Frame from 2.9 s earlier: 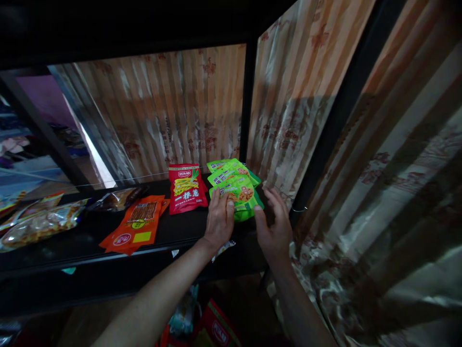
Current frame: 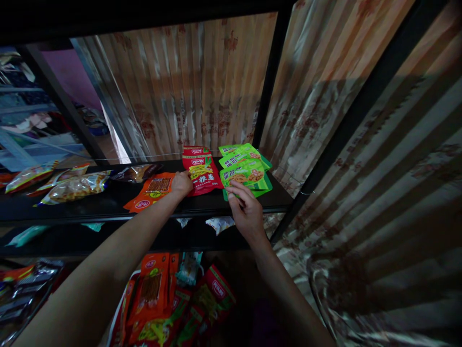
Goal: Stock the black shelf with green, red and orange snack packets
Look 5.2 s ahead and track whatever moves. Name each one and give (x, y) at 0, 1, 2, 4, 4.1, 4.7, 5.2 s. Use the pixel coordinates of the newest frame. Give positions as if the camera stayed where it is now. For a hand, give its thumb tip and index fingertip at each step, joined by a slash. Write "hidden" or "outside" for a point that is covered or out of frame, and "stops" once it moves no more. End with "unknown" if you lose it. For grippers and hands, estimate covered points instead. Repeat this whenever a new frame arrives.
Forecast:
red snack packet: (213, 296) (213, 296) (203, 303) (182, 271) (180, 270) (172, 260) (174, 254)
left hand: (189, 182)/(191, 177) (144, 300)/(152, 295) outside/(166, 340) unknown
right hand: (230, 196)/(224, 191) (173, 333)/(167, 330) (205, 324)/(206, 311) (180, 255)/(182, 256) (181, 255)/(182, 256) (172, 275)/(174, 262) (176, 273)/(177, 263)

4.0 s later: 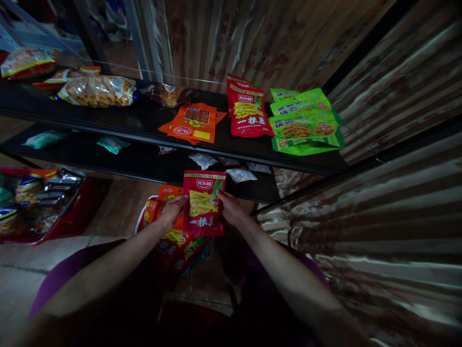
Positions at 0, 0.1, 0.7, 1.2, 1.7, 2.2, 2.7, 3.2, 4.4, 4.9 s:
red snack packet: (203, 203) (201, 203) (195, 193) (197, 190) (191, 183) (189, 181) (193, 185) (188, 183) (183, 194) (188, 192)
right hand: (214, 190)/(212, 192) (215, 190)/(212, 191) (209, 203)/(205, 195) (210, 203)/(209, 196) (207, 206)/(209, 199) (205, 202)/(209, 198) (197, 213)/(200, 205) (205, 203)/(206, 203) (212, 207)/(212, 205) (217, 198)/(218, 196)

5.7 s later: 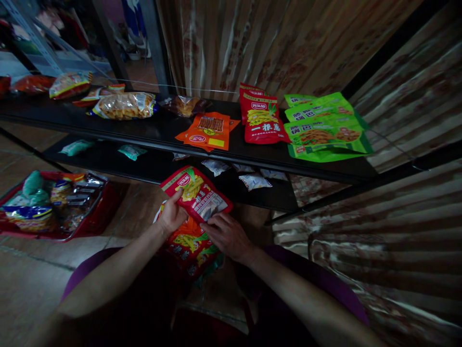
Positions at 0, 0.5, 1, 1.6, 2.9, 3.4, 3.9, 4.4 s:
red snack packet: (196, 196) (199, 201) (200, 203) (202, 197) (211, 209) (219, 207) (207, 193) (205, 190)
left hand: (183, 188)/(194, 186) (184, 191)/(196, 188) (179, 186)/(182, 183) (183, 193)/(184, 189) unknown
right hand: (207, 234)/(200, 226) (223, 209)/(217, 209) (223, 215)/(220, 213) (225, 212)/(221, 210) (227, 201)/(226, 200) (232, 194)/(231, 192) (224, 210)/(222, 205) (223, 215)/(221, 204)

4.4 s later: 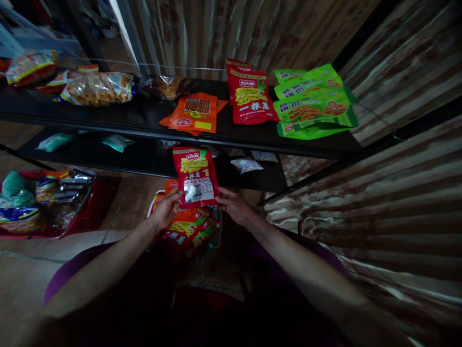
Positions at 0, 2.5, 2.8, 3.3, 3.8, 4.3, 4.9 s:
red snack packet: (196, 176) (211, 202) (222, 200) (262, 103) (260, 96) (258, 108) (257, 108)
left hand: (184, 194)/(185, 190) (201, 212)/(202, 211) (213, 209)/(215, 209) (249, 107)/(244, 118) unknown
right hand: (215, 199)/(213, 188) (227, 213)/(218, 214) (245, 215)/(230, 213) (288, 117)/(276, 124) (282, 108)/(279, 113) (277, 105)/(279, 103) (275, 102)/(278, 95)

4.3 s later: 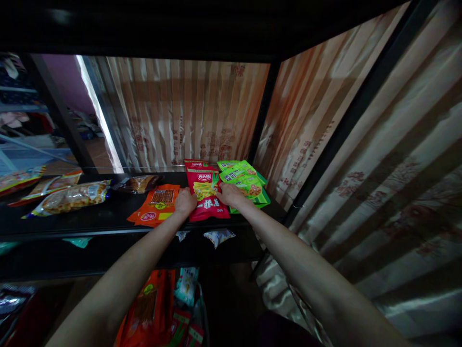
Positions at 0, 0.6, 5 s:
left hand: (193, 195)/(191, 193) (192, 193)/(191, 193) (207, 215)/(207, 202)
right hand: (217, 193)/(219, 190) (216, 190)/(218, 184) (213, 194)/(207, 191)

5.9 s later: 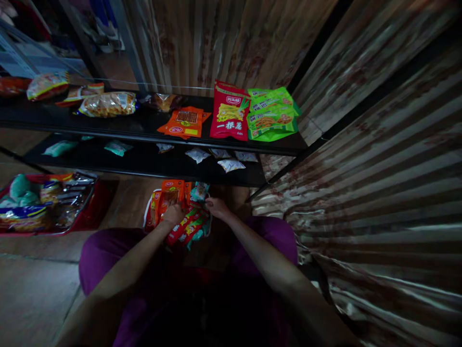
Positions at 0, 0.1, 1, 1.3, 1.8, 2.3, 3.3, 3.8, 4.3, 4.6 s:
red snack packet: (193, 228) (193, 228) (193, 228) (193, 228) (195, 227) (189, 213) (204, 192) (206, 197) (200, 187) (201, 188)
left hand: (186, 208)/(187, 206) (184, 217)/(181, 211) (171, 204)/(166, 195) (175, 208)/(172, 200) (179, 207)/(173, 202) (177, 207)/(172, 199) (185, 189)/(194, 192) (197, 198)/(196, 196) (189, 193)/(190, 190) (190, 194)/(190, 192)
right hand: (207, 207)/(203, 205) (205, 213)/(203, 211) (199, 207)/(199, 207) (199, 207)/(199, 205) (200, 207)/(198, 207) (208, 204)/(209, 202) (218, 180)/(218, 179) (224, 177)/(222, 177) (215, 195)/(211, 191) (216, 196)/(211, 192)

